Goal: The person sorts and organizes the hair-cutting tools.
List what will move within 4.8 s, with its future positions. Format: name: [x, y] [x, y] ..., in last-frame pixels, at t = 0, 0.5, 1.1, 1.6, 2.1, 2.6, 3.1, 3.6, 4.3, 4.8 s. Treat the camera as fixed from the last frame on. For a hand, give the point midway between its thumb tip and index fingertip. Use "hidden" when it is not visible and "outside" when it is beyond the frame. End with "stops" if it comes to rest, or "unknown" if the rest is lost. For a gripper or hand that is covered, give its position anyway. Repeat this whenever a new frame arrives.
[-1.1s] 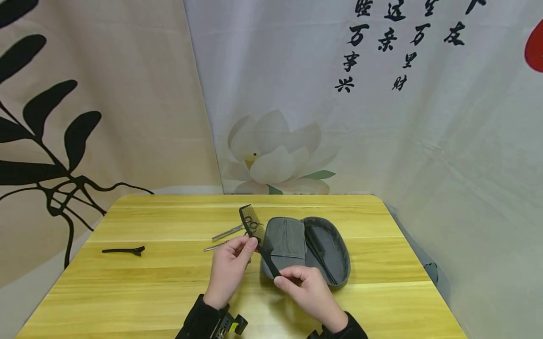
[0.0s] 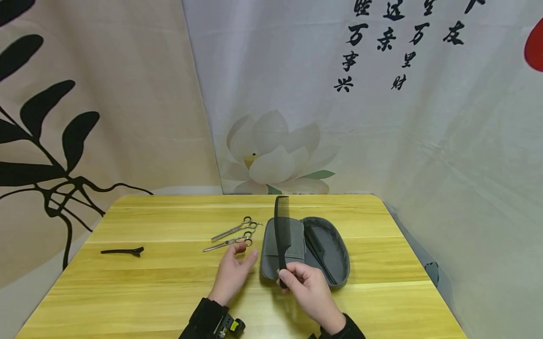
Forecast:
black handled comb: [282, 241] [289, 235] [313, 227] [321, 239] [323, 242] stops
left hand: [249, 248] [266, 264] stops
right hand: [276, 275] [283, 267] [311, 244] [318, 250] [316, 258] [317, 263] [320, 264] [317, 268] [319, 279] [323, 278]

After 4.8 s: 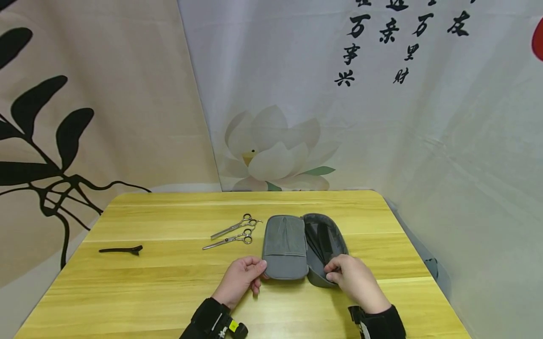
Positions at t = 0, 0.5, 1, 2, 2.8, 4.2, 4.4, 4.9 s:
black hair clip: [122, 250] [122, 250] [122, 250] [122, 250] [122, 250] [122, 250] [105, 252] [113, 241]
left hand: [265, 266] [265, 267] [265, 266] [264, 266] [258, 262] [143, 247] [141, 249] [132, 248]
right hand: [324, 276] [322, 278] [320, 277] [303, 271] [304, 271] [304, 265] stops

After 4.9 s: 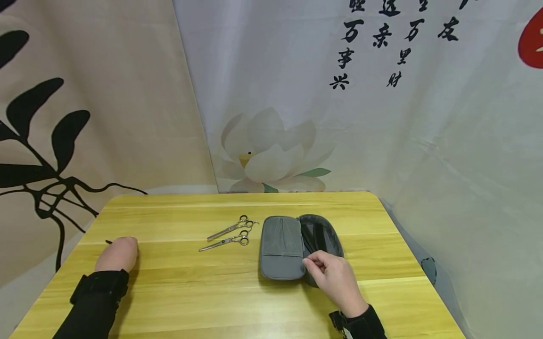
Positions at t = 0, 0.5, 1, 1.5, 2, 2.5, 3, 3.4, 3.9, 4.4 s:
black hair clip: [109, 242] [117, 240] [176, 240] [220, 243] [246, 241] [248, 241] [250, 239] [259, 241] [269, 248] [273, 249]
left hand: [128, 250] [141, 248] [185, 238] [225, 240] [248, 252] [252, 256] [254, 258] [263, 263] [273, 272] [276, 276]
right hand: [302, 263] [301, 263] [301, 264] [300, 265] [299, 264] [298, 264] [296, 265] [292, 268] [279, 279] [277, 286]

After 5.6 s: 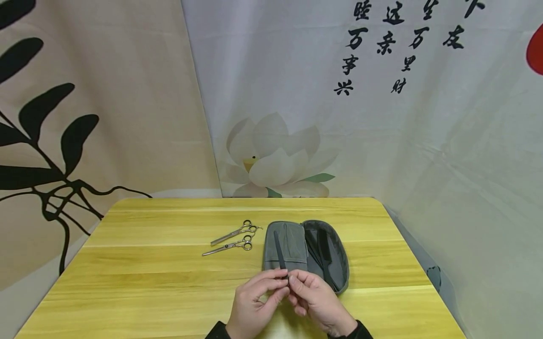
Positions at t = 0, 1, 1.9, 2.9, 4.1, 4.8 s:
black hair clip: [281, 256] [268, 272] [266, 270] [274, 264] [275, 262] [291, 248]
left hand: [285, 286] [272, 274] [271, 273] [268, 276] [268, 281] [268, 282]
right hand: [284, 283] [281, 286] [279, 281] [283, 276] [285, 274] [299, 262]

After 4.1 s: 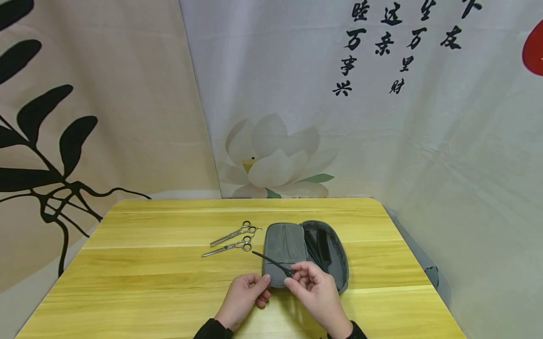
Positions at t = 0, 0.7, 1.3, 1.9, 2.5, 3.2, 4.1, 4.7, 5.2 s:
black hair clip: [275, 263] [291, 249] [336, 228] [320, 250] [317, 259] [315, 265] stops
right hand: [284, 275] [299, 263] [337, 245] [324, 262] [323, 272] [316, 277] [312, 278] [313, 275] [317, 272]

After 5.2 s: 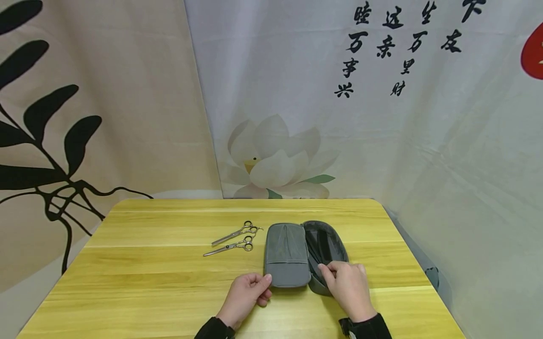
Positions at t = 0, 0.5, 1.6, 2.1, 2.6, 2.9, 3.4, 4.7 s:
silver cutting scissors: [230, 247] [230, 247] [230, 247] [230, 247] [230, 247] [230, 247] [230, 246] [231, 267]
left hand: [269, 282] [268, 282] [264, 277] [234, 256] [215, 252] [214, 253] [215, 254] [210, 268]
right hand: [318, 272] [319, 270] [321, 269] [318, 261] [315, 261] [311, 262] stops

